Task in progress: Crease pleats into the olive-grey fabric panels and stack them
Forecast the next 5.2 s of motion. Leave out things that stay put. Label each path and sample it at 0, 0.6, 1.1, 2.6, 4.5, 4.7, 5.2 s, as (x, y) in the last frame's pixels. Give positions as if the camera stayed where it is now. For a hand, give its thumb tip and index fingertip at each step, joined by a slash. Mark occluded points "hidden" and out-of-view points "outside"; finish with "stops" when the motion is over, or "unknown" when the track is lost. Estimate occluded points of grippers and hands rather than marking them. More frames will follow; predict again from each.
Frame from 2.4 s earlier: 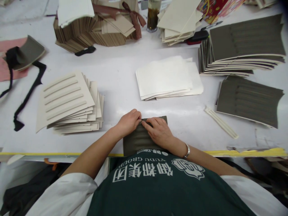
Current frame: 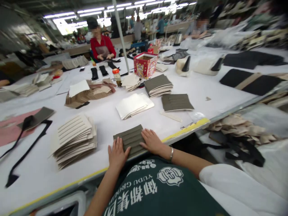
olive-grey fabric panel: (131, 142) (132, 136) (132, 136) (132, 136) (132, 136) (132, 137) (127, 132)
flat cream creasing stick: (171, 116) (158, 118) (147, 118) (132, 144) (166, 130) (166, 127) (153, 124)
left hand: (128, 148)/(122, 140) (134, 135)/(130, 127) (131, 133)/(125, 127) (130, 153)/(122, 136) (144, 134)/(142, 125) (151, 137)/(147, 128) (142, 137)/(139, 128)
right hand: (141, 143)/(141, 134) (164, 121)/(161, 120) (144, 112)/(145, 118) (127, 144)/(127, 144) (160, 128)/(161, 130) (160, 126)/(160, 128) (150, 126)/(154, 127)

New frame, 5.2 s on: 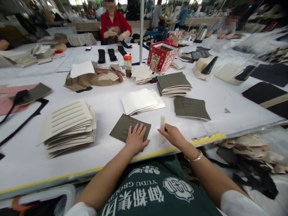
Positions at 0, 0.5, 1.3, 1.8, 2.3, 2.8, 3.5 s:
olive-grey fabric panel: (130, 131) (128, 135) stops
flat cream creasing stick: (162, 128) (137, 129) (143, 123) (138, 119) (146, 135) (141, 138) (134, 134)
left hand: (148, 140)/(145, 129) (138, 150)/(137, 139) (137, 150)/(134, 138) (136, 151)/(130, 137) (135, 154)/(130, 137) (134, 155)/(127, 136) (135, 156)/(127, 136)
right hand: (159, 129)/(163, 132) (137, 131)/(140, 132) (141, 128)/(145, 129) (135, 121)/(139, 122) (141, 134)/(144, 136) (135, 134)/(136, 134) (128, 134)/(130, 136)

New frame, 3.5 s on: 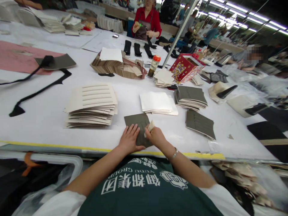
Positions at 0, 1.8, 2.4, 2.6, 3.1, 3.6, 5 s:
olive-grey fabric panel: (139, 130) (139, 131) (139, 132) (141, 133) (143, 133) (143, 131) (247, 125)
flat cream creasing stick: (149, 128) (142, 136) (137, 118) (138, 140) (145, 149) (157, 130) (221, 165)
left hand: (144, 148)/(139, 128) (133, 149)/(133, 128) (131, 146)/(130, 123) (129, 144)/(131, 123) (127, 131)/(129, 118) (136, 148)/(136, 130) (206, 111)/(199, 114)
right hand: (144, 127)/(144, 129) (137, 132)/(136, 136) (134, 122)/(134, 124) (134, 135)/(133, 139) (142, 147)/(141, 151) (153, 133)/(152, 136) (218, 156)/(202, 155)

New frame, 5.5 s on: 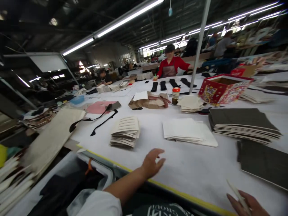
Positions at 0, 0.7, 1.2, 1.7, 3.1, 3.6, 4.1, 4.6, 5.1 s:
flat cream creasing stick: (268, 213) (234, 183) (235, 179) (236, 175) stops
cream ribbed backing board: (126, 125) (127, 121) (168, 150) (174, 157) (180, 164) (180, 164) (180, 164) hidden hidden
olive-grey fabric panel with white back: (184, 128) (184, 128) (184, 128) (183, 126) (239, 142) (172, 134) (169, 149) (170, 157) (169, 157)
left hand: (163, 160)/(165, 152) (128, 126)/(128, 123) (161, 165)/(169, 161) (170, 144)/(171, 137) (170, 155)/(166, 143) (166, 147)/(166, 142) (164, 157)/(161, 153) stops

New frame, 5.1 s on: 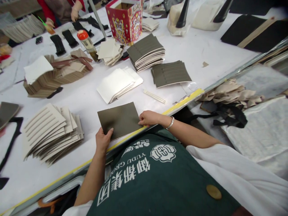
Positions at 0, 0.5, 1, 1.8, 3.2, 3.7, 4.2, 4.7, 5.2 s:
left hand: (112, 128)/(109, 125) (113, 129)/(109, 126) (110, 135)/(108, 130) (110, 137)/(107, 131) (139, 131)/(140, 127) (141, 124)/(140, 125) (140, 125)/(140, 125) (140, 125)/(139, 125) (121, 131)/(123, 127)
right hand: (140, 124)/(143, 126) (140, 124)/(143, 125) (139, 125)/(143, 126) (139, 126)/(143, 127) (137, 119)/(140, 119) (138, 115)/(138, 115) (136, 110)/(136, 111) (133, 105)/(134, 107) (134, 110)/(132, 109)

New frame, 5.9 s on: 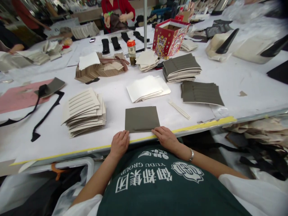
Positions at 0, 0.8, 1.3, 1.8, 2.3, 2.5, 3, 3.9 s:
left hand: (130, 137)/(131, 132) (143, 130)/(144, 129) (146, 130)/(144, 124) (139, 122)/(138, 121) (136, 118)/(135, 119) (141, 117)/(141, 116) (141, 115)/(143, 112) (133, 112)/(132, 109)
right hand: (157, 135)/(151, 131) (149, 129)/(149, 129) (147, 129)/(146, 124) (145, 124)/(145, 121) (149, 118)/(148, 117) (146, 117)/(145, 116) (146, 113)/(144, 112) (139, 115)/(135, 112)

